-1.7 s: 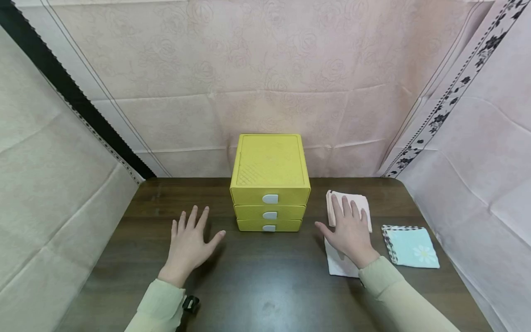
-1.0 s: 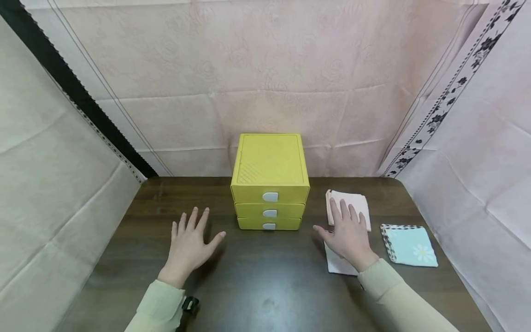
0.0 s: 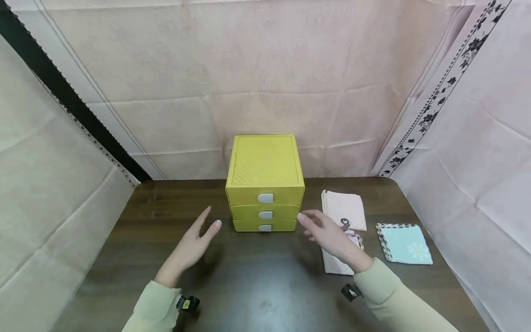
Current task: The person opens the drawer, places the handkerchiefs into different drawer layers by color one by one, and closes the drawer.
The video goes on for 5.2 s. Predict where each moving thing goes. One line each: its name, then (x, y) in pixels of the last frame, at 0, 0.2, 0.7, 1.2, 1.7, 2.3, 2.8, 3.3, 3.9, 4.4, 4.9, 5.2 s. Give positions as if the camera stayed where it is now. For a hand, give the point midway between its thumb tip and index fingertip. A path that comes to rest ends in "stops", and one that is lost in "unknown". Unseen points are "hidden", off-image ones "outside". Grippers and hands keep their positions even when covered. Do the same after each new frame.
yellow drawer with white handle: (265, 196) (265, 196) (265, 196) (265, 196) (265, 196) (266, 197) (267, 205) (267, 208) (267, 212) (268, 220) stops
left hand: (212, 214) (211, 206) (212, 192) (222, 182) (228, 170) stops
right hand: (299, 215) (295, 215) (282, 215) (270, 211) (263, 201) (260, 201) (262, 213) (262, 221) (262, 226) (262, 243) (282, 244) (310, 239)

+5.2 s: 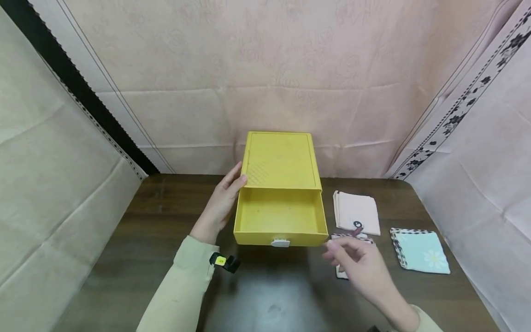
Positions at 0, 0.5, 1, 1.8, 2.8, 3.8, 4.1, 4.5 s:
white handkerchief with checkered trim: (354, 257) (354, 257) (354, 257) (358, 258) (354, 252) (377, 229) (383, 214) (366, 192)
right hand: (325, 245) (347, 239) (363, 244) (365, 248) (363, 242) (384, 232) (391, 221) (366, 192)

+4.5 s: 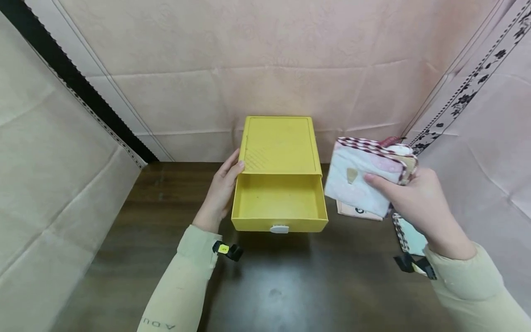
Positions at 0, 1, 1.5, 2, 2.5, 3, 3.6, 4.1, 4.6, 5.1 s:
white handkerchief with checkered trim: (368, 177) (273, 187) (271, 195) (272, 199) (274, 201) (281, 199) stops
right hand: (368, 178) (275, 188) (279, 196) (290, 188) (291, 197) (302, 186) (298, 219) (280, 249) (278, 240) (279, 237)

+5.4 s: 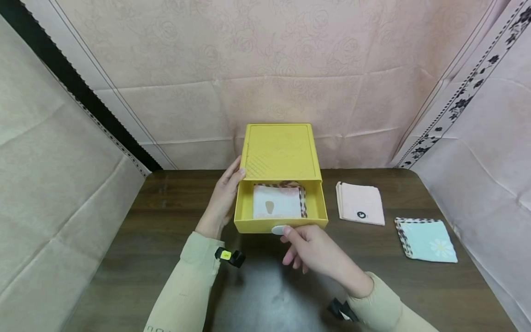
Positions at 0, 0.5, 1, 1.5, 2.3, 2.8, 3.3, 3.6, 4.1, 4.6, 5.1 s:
yellow drawer with white handle: (280, 216) (280, 208) (281, 190) stops
yellow drawer with white handle: hidden hidden (278, 206) (278, 206) (278, 206) (279, 206) (279, 206) (279, 208) (279, 213) (279, 221) (280, 227)
right hand: (280, 238) (279, 224) (280, 199) (278, 197) (278, 214) (277, 212) (275, 210) (275, 212) (276, 223) (277, 239) (277, 254)

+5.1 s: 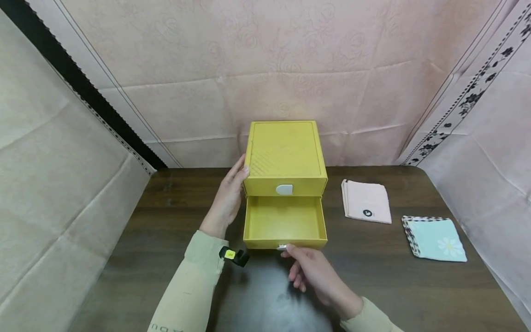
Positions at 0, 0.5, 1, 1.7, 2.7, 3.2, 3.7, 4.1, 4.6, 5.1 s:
right hand: (281, 253) (282, 256) (306, 262) (394, 224) (436, 228) (439, 230) unknown

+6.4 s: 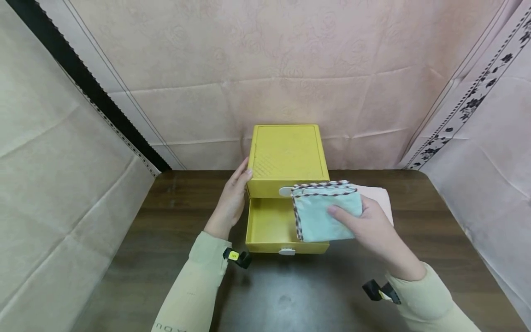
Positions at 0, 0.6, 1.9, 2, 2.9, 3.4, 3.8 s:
light blue daisy handkerchief: (327, 212) (290, 217) (281, 222) stops
right hand: (326, 203) (291, 208) (288, 221) (290, 222) (292, 215) (297, 210) (296, 213)

